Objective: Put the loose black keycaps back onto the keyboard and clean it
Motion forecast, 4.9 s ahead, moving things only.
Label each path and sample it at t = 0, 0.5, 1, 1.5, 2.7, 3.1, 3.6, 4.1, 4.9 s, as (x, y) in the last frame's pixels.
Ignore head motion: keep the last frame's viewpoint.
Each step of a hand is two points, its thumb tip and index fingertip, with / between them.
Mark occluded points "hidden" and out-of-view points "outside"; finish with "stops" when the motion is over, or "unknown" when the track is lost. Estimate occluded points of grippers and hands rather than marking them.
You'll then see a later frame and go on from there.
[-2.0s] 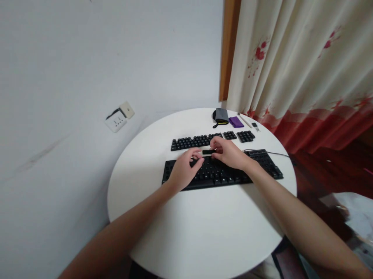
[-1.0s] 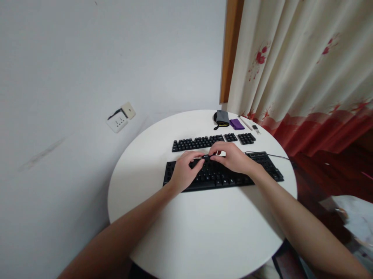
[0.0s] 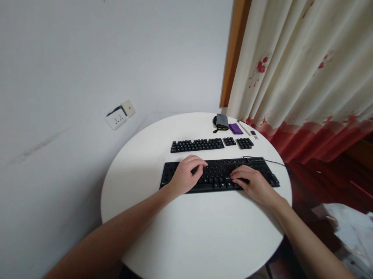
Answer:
wide black keycap: hidden hidden hidden hidden hidden (241, 146) (242, 149) (251, 160) (256, 176)
small black keycap: hidden hidden hidden hidden hidden (245, 146) (246, 150) (259, 154) (264, 174)
left hand: (202, 165)/(209, 167) (220, 187)/(225, 175) (225, 188)/(227, 174) (224, 192)/(228, 178) (241, 145)/(241, 145) (242, 148)/(241, 147) (242, 150)/(242, 150) (253, 161)/(253, 160) (258, 176)/(260, 177)
right hand: (234, 180)/(230, 182) (235, 182)/(231, 183) (245, 173)/(239, 172) (238, 178)/(236, 182) (254, 146)/(249, 146) (248, 146)/(245, 148) (248, 150)/(245, 151) (260, 153)/(258, 154) (265, 175)/(262, 176)

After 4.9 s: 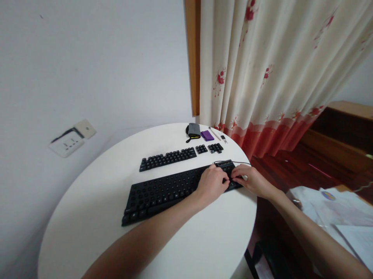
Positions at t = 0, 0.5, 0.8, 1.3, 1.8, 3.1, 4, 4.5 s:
left hand: (228, 180)/(230, 181) (228, 179)/(229, 180) (227, 178)/(227, 180) (230, 180)/(229, 182) (231, 183)/(227, 186) (210, 152)/(213, 151) (214, 151)/(213, 150) (216, 152)/(216, 154)
right hand: (233, 179)/(231, 180) (235, 181)/(231, 183) (235, 181)/(231, 182) (236, 181)/(231, 181) (236, 182)/(233, 183) (224, 151)/(220, 150) (223, 152)/(221, 151) (237, 169)/(234, 169)

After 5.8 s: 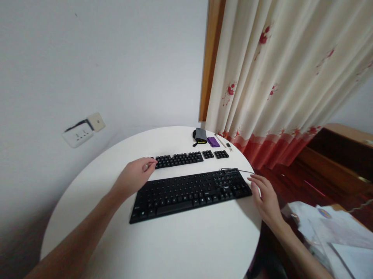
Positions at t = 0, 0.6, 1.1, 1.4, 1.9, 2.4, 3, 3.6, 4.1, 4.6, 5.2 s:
wide black keycap: hidden hidden hidden (150, 169) (151, 171) (150, 174) (154, 195) (153, 197) (153, 200) stops
small black keycap: hidden hidden hidden hidden (155, 170) (154, 173) (165, 187) (165, 188) (166, 188) (164, 193) (161, 198)
left hand: (155, 164)/(156, 164) (151, 181)/(137, 194) (156, 172)/(147, 185) (146, 165)/(148, 165) (148, 173)/(152, 170) (148, 175)/(151, 175) (152, 202)/(157, 198) (154, 200)/(157, 197) (153, 206)/(156, 201) (154, 203)/(155, 195) (155, 203)/(165, 179)
right hand: (252, 183)/(247, 178) (206, 197)/(203, 187) (208, 180)/(205, 174) (171, 163)/(168, 162) (157, 172)/(157, 172) (157, 175)/(156, 177) (170, 187)/(166, 188) (170, 190)/(166, 191) (169, 189)/(166, 190) (167, 194)/(164, 194) (164, 199)/(161, 202)

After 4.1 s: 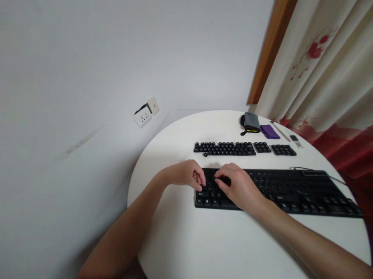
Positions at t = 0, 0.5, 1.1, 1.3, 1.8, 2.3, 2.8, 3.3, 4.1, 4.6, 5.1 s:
small black keycap: (215, 178) (213, 182) (210, 187) stops
left hand: (201, 192)/(204, 187) (202, 189)/(203, 181) (203, 189)/(211, 167) (204, 190)/(212, 169) (204, 189)/(213, 173) (204, 187)/(213, 170) (205, 187)/(213, 170) (204, 187)/(213, 172) (203, 155)/(204, 152) (206, 156)/(207, 153) (202, 157)/(207, 146)
right hand: (218, 179)/(215, 180) (215, 184)/(212, 184) (212, 188)/(209, 191) (212, 188)/(209, 191) (214, 187)/(211, 189) (212, 188)/(210, 190) (211, 190)/(211, 194) (213, 191)/(210, 195) (219, 173)/(218, 181) (224, 168)/(223, 177) (224, 168)/(224, 176)

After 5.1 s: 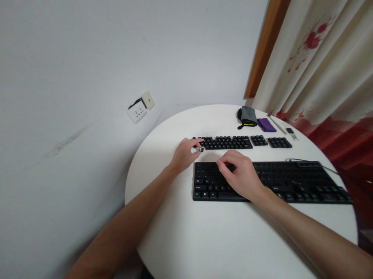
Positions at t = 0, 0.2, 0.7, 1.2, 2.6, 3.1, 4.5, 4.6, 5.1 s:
small black keycap: (202, 150) (202, 150) (198, 148) (196, 149) (212, 175) (214, 178) (216, 183) (216, 181) (214, 180)
small black keycap: hidden hidden hidden (208, 148) (224, 168) stops
left hand: (199, 152)/(204, 140) (200, 152)/(205, 141) (199, 150)/(204, 142) (199, 150)/(203, 147) (212, 184)/(217, 178) (213, 183)/(218, 182) (212, 184)/(220, 189) (213, 183)/(222, 184) (213, 183)/(218, 182)
right hand: (220, 162)/(220, 170) (220, 161)/(220, 169) (214, 156)/(210, 151) (209, 152)/(208, 152) (226, 172)/(222, 170) stops

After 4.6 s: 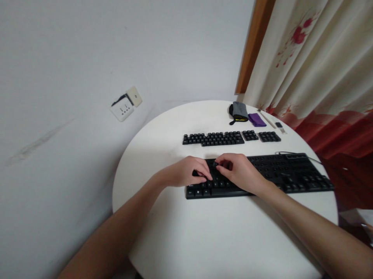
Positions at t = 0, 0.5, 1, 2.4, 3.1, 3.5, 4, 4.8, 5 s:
small black keycap: (216, 164) (215, 165) (214, 173) (212, 179) (212, 180) (212, 180) (213, 174) (212, 174) hidden
left hand: (205, 181)/(215, 182) (206, 181)/(210, 179) (208, 181)/(211, 180) (206, 181)/(208, 182) (210, 181)/(210, 183) (209, 180)/(209, 181) (206, 170)/(206, 172) (202, 161)/(210, 166) (198, 151)/(205, 149)
right hand: (218, 167)/(214, 166) (218, 169)/(214, 168) (217, 176)/(214, 175) (214, 180)/(215, 184) (216, 182)/(217, 186) (216, 182)/(217, 186) (218, 176)/(215, 180) (220, 172)/(210, 175) (221, 163)/(212, 163)

